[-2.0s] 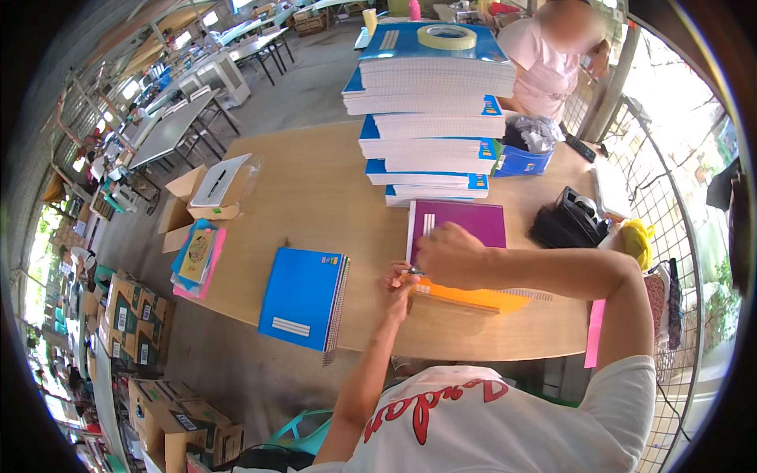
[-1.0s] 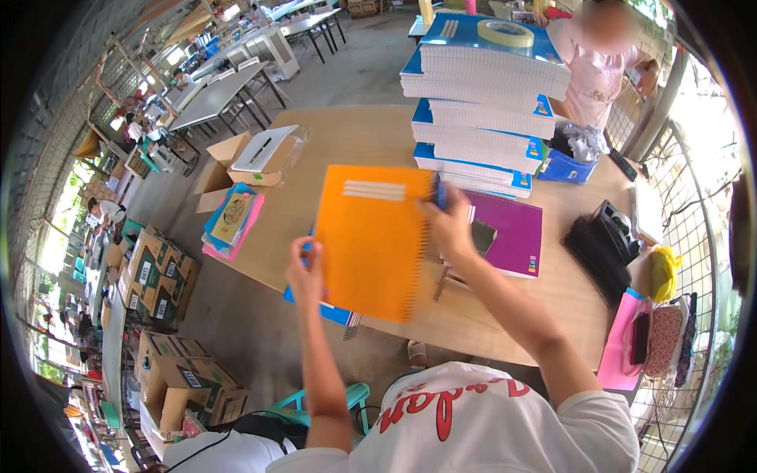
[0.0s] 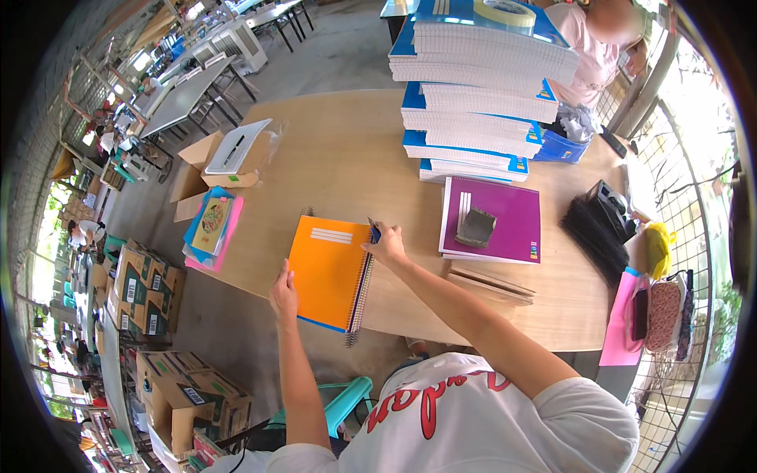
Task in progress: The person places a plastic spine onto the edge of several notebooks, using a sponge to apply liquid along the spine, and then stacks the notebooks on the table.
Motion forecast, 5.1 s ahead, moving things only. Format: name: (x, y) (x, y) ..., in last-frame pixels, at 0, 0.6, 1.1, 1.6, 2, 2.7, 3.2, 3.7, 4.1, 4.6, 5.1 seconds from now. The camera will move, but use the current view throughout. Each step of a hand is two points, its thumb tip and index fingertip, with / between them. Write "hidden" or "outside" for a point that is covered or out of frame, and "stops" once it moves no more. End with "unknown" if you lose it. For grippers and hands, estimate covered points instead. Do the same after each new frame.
purple notebook: (498, 221) (490, 220) (495, 210) (451, 246) (453, 267) (500, 281) (522, 272) (526, 275) (519, 274) (510, 276) (509, 278)
blue-handled pliers: (374, 232) (592, 288) stops
dark green sponge: (477, 227) (477, 227) (511, 214) stops
black plastic spiral coil: hidden hidden hidden hidden hidden hidden hidden (579, 293) (578, 297) (580, 301) (579, 315)
left hand: (293, 273)/(287, 260) (440, 224)/(429, 221) (406, 219)/(404, 212) (372, 239)/(366, 218) (391, 257)/(386, 240) (544, 299)/(542, 283) (555, 280)/(551, 263) (544, 289)/(545, 284) (542, 289)/(547, 282) (536, 292)/(542, 286) (546, 307)/(547, 296)
right hand: (364, 243)/(378, 220) (544, 268)/(557, 247) (502, 234)/(505, 202) (471, 255)/(472, 248) (488, 281)/(483, 265) (539, 275)/(542, 259) (583, 246)/(582, 233) (566, 287)/(564, 276) (560, 294)/(559, 287) (551, 298)/(554, 284) (516, 229)/(495, 210)

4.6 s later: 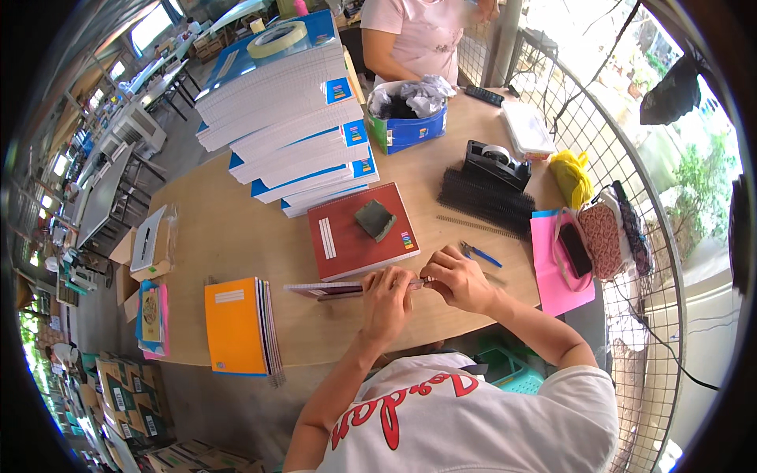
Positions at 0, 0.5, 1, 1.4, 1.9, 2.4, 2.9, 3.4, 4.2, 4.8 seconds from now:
purple notebook: (348, 287) (352, 289) (342, 290) (344, 290) (364, 293) (364, 297) (364, 291) (364, 295) (363, 292) (352, 296)
dark green sponge: (375, 220) (373, 220) (438, 273) (422, 278) (407, 259) (387, 278) (370, 271) (346, 281) (327, 279) (431, 214)
black plastic spiral coil: (464, 279) (470, 292) (459, 287) (444, 289) (438, 287) (426, 298) (409, 283) (390, 293) (376, 289) (373, 296)
left hand: (410, 287)/(412, 279) (428, 298)/(423, 287) (408, 294)/(400, 289) (412, 294)/(391, 268) (399, 298)/(366, 267) (382, 298)/(349, 267) (347, 293)/(304, 280) (348, 290)/(308, 277) (336, 287)/(296, 272) (312, 298)/(300, 283)
right hand: (427, 288)/(422, 273) (388, 228)/(359, 219) (443, 270)/(427, 272) (434, 275)/(416, 276) (420, 270)/(403, 270) (395, 275)/(383, 266) (376, 281)/(366, 272) (355, 280)/(346, 276) (325, 277)/(318, 274) (419, 230)/(424, 219)

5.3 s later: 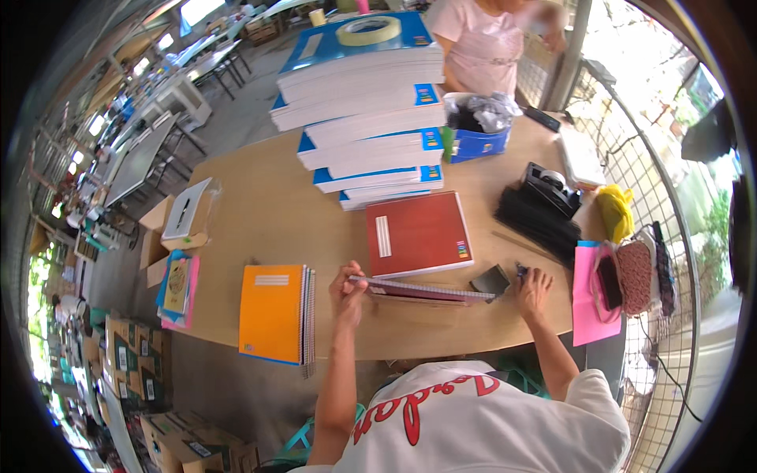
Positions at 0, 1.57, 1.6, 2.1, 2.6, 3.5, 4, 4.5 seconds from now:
purple notebook: (420, 291) (428, 275) (447, 264) (532, 294) (534, 297) (525, 294) stops
blue-handled pliers: (522, 274) (473, 260) (512, 245) (573, 281) (578, 292) (491, 255) (511, 236) (518, 265)
dark green sponge: (490, 281) (490, 281) (490, 281) (490, 281) (490, 281) (481, 257) (501, 230) (506, 250)
black plastic spiral coil: (426, 290) (435, 300) (455, 291) hidden hidden hidden hidden hidden
left hand: (368, 282)/(360, 275) (363, 267)/(350, 245) (360, 261)/(349, 241) (422, 252)/(417, 231) (446, 268)/(469, 252) (450, 270)/(468, 255) (452, 266)/(471, 253) (446, 238)/(452, 225)
right hand: (521, 277)/(533, 266) (477, 278)/(477, 249) (507, 266)/(514, 234) (550, 288)/(559, 277) (561, 299)/(566, 283) (474, 266)/(494, 250) (499, 249)/(512, 231) (469, 212)/(466, 218)

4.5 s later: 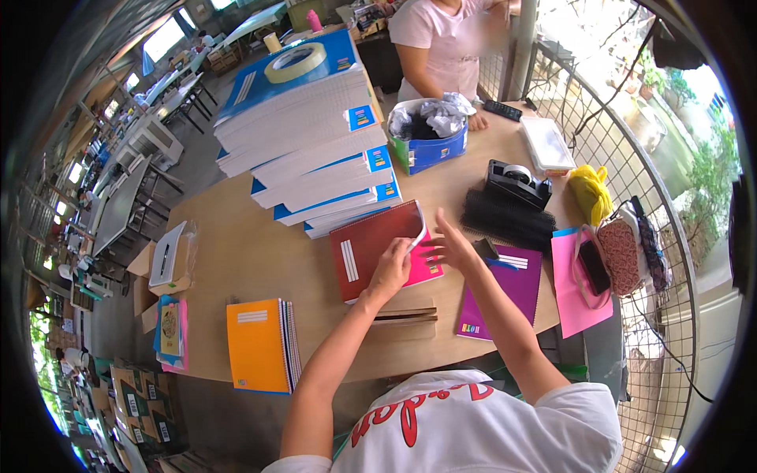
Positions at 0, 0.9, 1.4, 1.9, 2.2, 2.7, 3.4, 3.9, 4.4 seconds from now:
red-brown notebook: (376, 248) (320, 296) (402, 306) (393, 317) (378, 321) stops
left hand: (416, 252)/(420, 239) (293, 305)/(285, 293) (356, 323)/(342, 303) (413, 347)/(400, 325) (445, 314)/(446, 301) (454, 303)/(447, 298) (449, 316)/(449, 307) (448, 318)/(447, 312) (443, 320)/(446, 312)
right hand: (438, 222)/(437, 228) (366, 305)/(369, 297) (435, 318)/(442, 290) (433, 322)/(432, 306) (500, 236)/(500, 235) (508, 209)/(503, 191) (479, 303)/(464, 293) (471, 311)/(462, 307) (461, 322)/(460, 310)

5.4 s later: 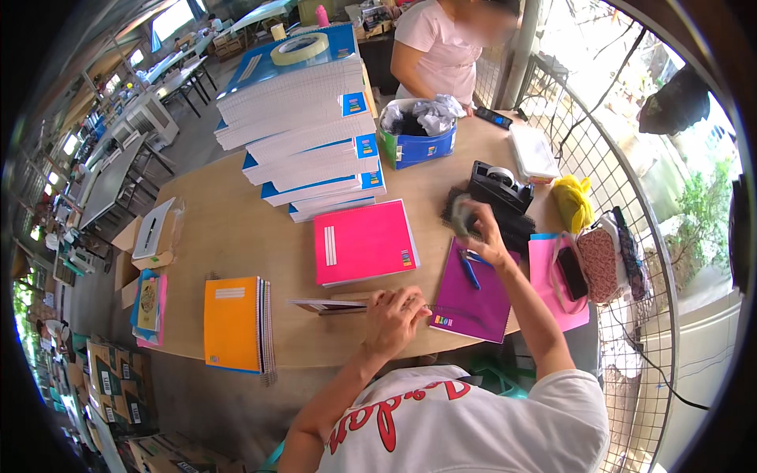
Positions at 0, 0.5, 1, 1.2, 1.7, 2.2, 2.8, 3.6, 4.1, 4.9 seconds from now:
dark green sponge: (462, 218) (422, 280) (418, 301) (412, 303) (396, 289) (391, 312) (390, 296) (355, 284) (337, 294) (345, 256)
black plastic spiral coil: (464, 315) (437, 300) (425, 316) (422, 318) (397, 309) (399, 324) (384, 309) (371, 310) (363, 320) (371, 308)
left hand: (428, 311)/(420, 307) (400, 307)/(397, 300) (405, 317)/(390, 291) (404, 319)/(388, 291) (374, 314)/(351, 303) (366, 314)/(340, 307) (355, 311)/(320, 294) (353, 311)/(319, 296) (310, 301)/(300, 293) (315, 304)/(307, 295)
right hand: (458, 247)/(459, 216) (439, 284)/(418, 282) (428, 299)/(412, 290) (425, 305)/(406, 294) (405, 306)/(390, 294) (399, 315)/(380, 309) (403, 305)/(381, 302) (369, 290)/(348, 288) (353, 301)/(333, 294) (349, 273)/(334, 261)

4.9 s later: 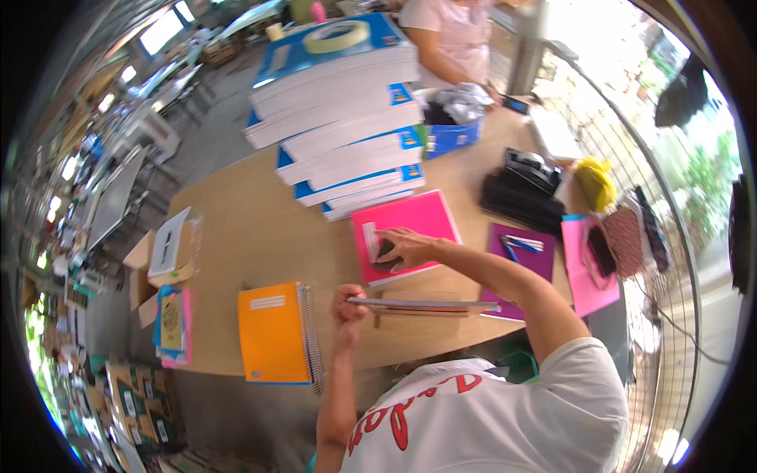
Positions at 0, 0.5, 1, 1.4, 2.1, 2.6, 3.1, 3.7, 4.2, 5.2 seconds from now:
red-brown notebook: (420, 306) (422, 305) (420, 305) (423, 307) (404, 305) (268, 346) (274, 336) stops
hot pink notebook: (406, 231) (406, 231) (406, 231) (406, 231) (406, 231) (406, 231) (406, 231) (406, 231) (406, 231) (390, 233)
blue-handled pliers: (515, 247) (514, 239) (360, 262) (344, 266) (501, 193) (526, 258) (535, 266) stops
dark green sponge: (388, 252) (390, 252) (390, 252) (390, 252) (390, 252) (390, 252) (390, 252) (489, 248) stops
black plastic spiral coil: (423, 303) (423, 301) (422, 297) (426, 298) (395, 286) (301, 340) (304, 334) stops
left hand: (369, 306)/(358, 297) (363, 302)/(353, 294) (368, 297)/(356, 281) (371, 298)/(353, 272) (369, 300)/(384, 277) (236, 343)/(230, 335) (251, 320)/(238, 309) (447, 264)/(463, 246) (440, 264)/(458, 244) (424, 238)/(421, 228)
right hand: (394, 269)/(378, 259) (510, 248)/(519, 233) (379, 283)/(357, 273) (367, 291)/(369, 288) (500, 201)/(500, 191) (526, 262)/(533, 250) (424, 265)/(421, 238) (486, 267)/(487, 242) (501, 270)/(506, 242) (434, 197)/(437, 218)

